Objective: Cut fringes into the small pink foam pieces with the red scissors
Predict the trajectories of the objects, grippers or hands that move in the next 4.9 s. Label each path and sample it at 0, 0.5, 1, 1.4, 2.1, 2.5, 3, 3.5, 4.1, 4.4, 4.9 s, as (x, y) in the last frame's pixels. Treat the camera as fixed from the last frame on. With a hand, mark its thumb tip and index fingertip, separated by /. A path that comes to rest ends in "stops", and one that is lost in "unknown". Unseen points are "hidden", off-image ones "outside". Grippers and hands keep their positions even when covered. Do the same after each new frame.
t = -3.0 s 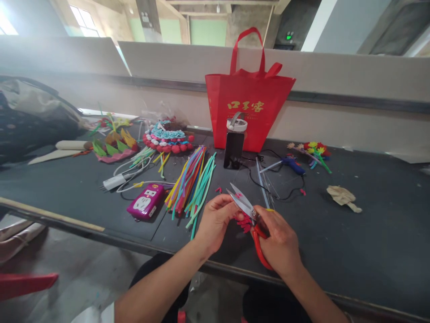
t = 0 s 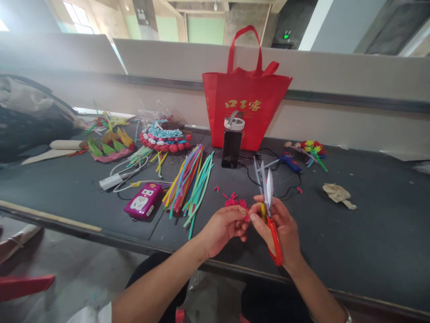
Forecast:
scissors with red and yellow handles: (269, 215) (267, 215) (255, 216) (252, 221) (252, 223) (253, 224) (256, 224) (270, 219) (265, 212) (265, 210) (282, 207)
small pink foam piece: (247, 215) (249, 213) (237, 200) (237, 198) (237, 197) (238, 199) (239, 199) (247, 210) (220, 190) hidden hidden
left hand: (249, 215)/(249, 218) (250, 218)/(249, 221) (239, 203)/(237, 205) (240, 204)/(237, 207) (240, 204)/(237, 206) (241, 204)/(238, 206) (240, 204)/(237, 206) (247, 217)/(247, 217) (217, 194)/(223, 190) (224, 196)/(227, 199) (223, 189)/(224, 191)
right hand: (253, 214)/(256, 200) (252, 215)/(256, 200) (251, 221)/(252, 204) (252, 229)/(248, 209) (253, 229)/(247, 211) (253, 229)/(247, 212) (253, 224)/(249, 211) (257, 218)/(259, 203) (259, 213)/(262, 201) (262, 213)/(263, 200) (281, 212)/(281, 200)

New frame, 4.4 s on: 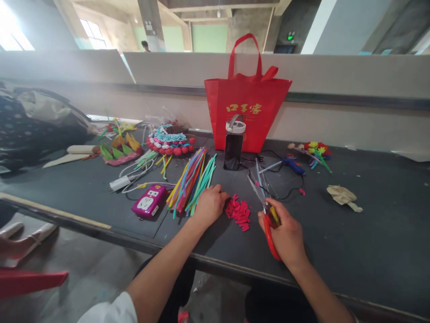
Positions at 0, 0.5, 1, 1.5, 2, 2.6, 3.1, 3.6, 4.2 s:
scissors with red and yellow handles: (266, 211) (284, 208) (283, 209) (269, 205) (269, 204) (279, 210) stops
left hand: (226, 197)/(229, 200) (225, 190)/(226, 192) (227, 193)/(226, 189) (231, 193)/(229, 187) (219, 193)/(228, 191) (236, 196)/(236, 196) (234, 197)/(235, 195) (232, 198)/(233, 197) (231, 199)/(231, 197)
right hand: (262, 214)/(264, 201) (283, 214)/(284, 202) (282, 214)/(283, 203) (262, 211)/(269, 198) (262, 211)/(270, 199) (267, 188)/(270, 179) (226, 157)/(246, 153) (224, 155)/(243, 152) (225, 155)/(240, 152)

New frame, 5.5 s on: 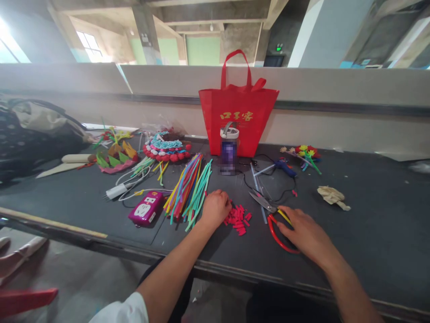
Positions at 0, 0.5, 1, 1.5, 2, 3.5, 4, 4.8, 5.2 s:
scissors with red and yellow handles: (274, 212) (275, 209) (280, 201) (261, 215) (256, 218) (256, 220) (256, 221) (254, 217) (265, 216)
small pink foam piece: hidden hidden (232, 196) (237, 200) (240, 210) (241, 211) (241, 211) (234, 199) (244, 208)
left hand: (226, 202)/(227, 203) (224, 197)/(231, 191) (231, 198)/(233, 196) (236, 201)/(234, 197) (240, 207)/(240, 206) (242, 209)/(240, 210) (241, 208)/(239, 210) (234, 202)/(231, 196) (244, 211)/(241, 205)
right hand: (281, 221)/(278, 208) (283, 221)/(285, 209) (284, 214)/(269, 201) (254, 226)/(258, 206) (255, 225)/(252, 209) (253, 227)/(254, 210) (255, 227)/(252, 213) (251, 224)/(251, 210) (256, 219)/(259, 203)

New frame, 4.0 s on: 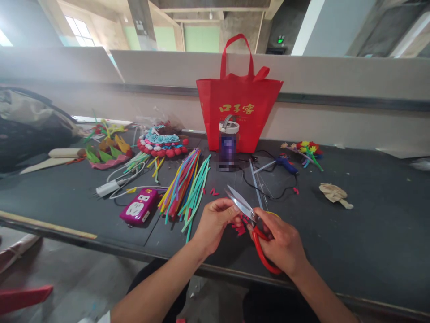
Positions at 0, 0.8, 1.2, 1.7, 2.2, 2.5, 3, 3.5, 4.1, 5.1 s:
scissors with red and yellow handles: (256, 221) (254, 217) (266, 215) (263, 214) (259, 215) (260, 213) (252, 217) (252, 219) (251, 219) (260, 213)
small pink foam piece: (241, 211) (233, 198) (244, 208) (248, 217) (249, 217) (238, 202) (236, 201) (237, 206) (236, 208) (246, 216)
left hand: (241, 208)/(239, 210) (233, 201)/(230, 194) (244, 211)/(241, 204) (249, 221)/(248, 213) (251, 223)/(252, 225) (241, 206)/(240, 206) (239, 207)/(238, 206) (237, 206)/(236, 206) (237, 205)/(236, 206) (247, 219)/(248, 223)
right hand: (255, 226)/(252, 212) (250, 224)/(251, 209) (256, 219)/(259, 202) (251, 219)/(254, 202) (255, 221)/(253, 204) (257, 221)/(256, 203) (254, 226)/(249, 207) (252, 227)/(248, 209) (253, 226)/(247, 208) (250, 215)/(253, 199)

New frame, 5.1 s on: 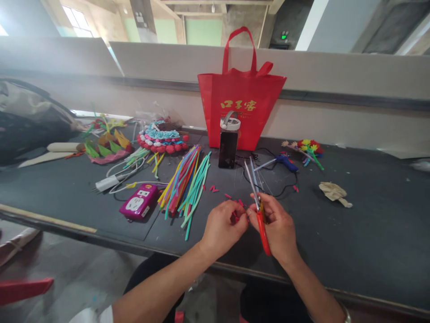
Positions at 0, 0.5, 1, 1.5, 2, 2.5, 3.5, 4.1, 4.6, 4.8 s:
scissors with red and yellow handles: (259, 210) (269, 212) (254, 215) (248, 218) (249, 217) (249, 218) (252, 225) stops
small pink foam piece: (246, 213) (250, 216) (234, 197) (233, 196) (233, 199) (233, 200) (236, 197) stops
left hand: (247, 215)/(247, 220) (251, 219)/(252, 223) (235, 200)/(233, 202) (235, 199)/(232, 204) (234, 200)/(232, 202) (233, 200)/(232, 203) (236, 201)/(235, 206) stops
right hand: (250, 211)/(253, 196) (255, 216)/(256, 200) (248, 221)/(250, 205) (246, 224)/(245, 206) (248, 223)/(246, 206) (251, 224)/(246, 207) (248, 227)/(243, 212) stops

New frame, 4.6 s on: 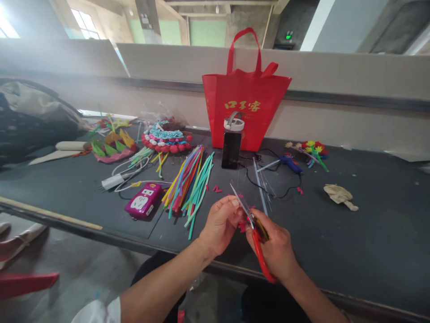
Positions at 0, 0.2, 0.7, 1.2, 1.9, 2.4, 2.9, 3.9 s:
scissors with red and yellow handles: (254, 225) (254, 225) (254, 225) (255, 225) (267, 214) (275, 209) (278, 212) (253, 223)
small pink foam piece: (241, 197) (241, 198) (241, 198) (242, 198) (246, 204) (253, 212) (255, 214) (239, 198)
left hand: (239, 202)/(240, 207) (240, 201)/(240, 207) (241, 203)/(240, 208) (242, 202)/(241, 207) (244, 207)/(244, 211) (254, 214)/(254, 221) (259, 222)/(255, 225) (240, 200)/(239, 205)
right hand: (251, 227)/(247, 212) (250, 228)/(247, 211) (251, 228)/(248, 211) (252, 228)/(248, 211) (254, 215)/(260, 200) (258, 214)/(263, 199) (260, 217)/(263, 201) (252, 229)/(248, 209)

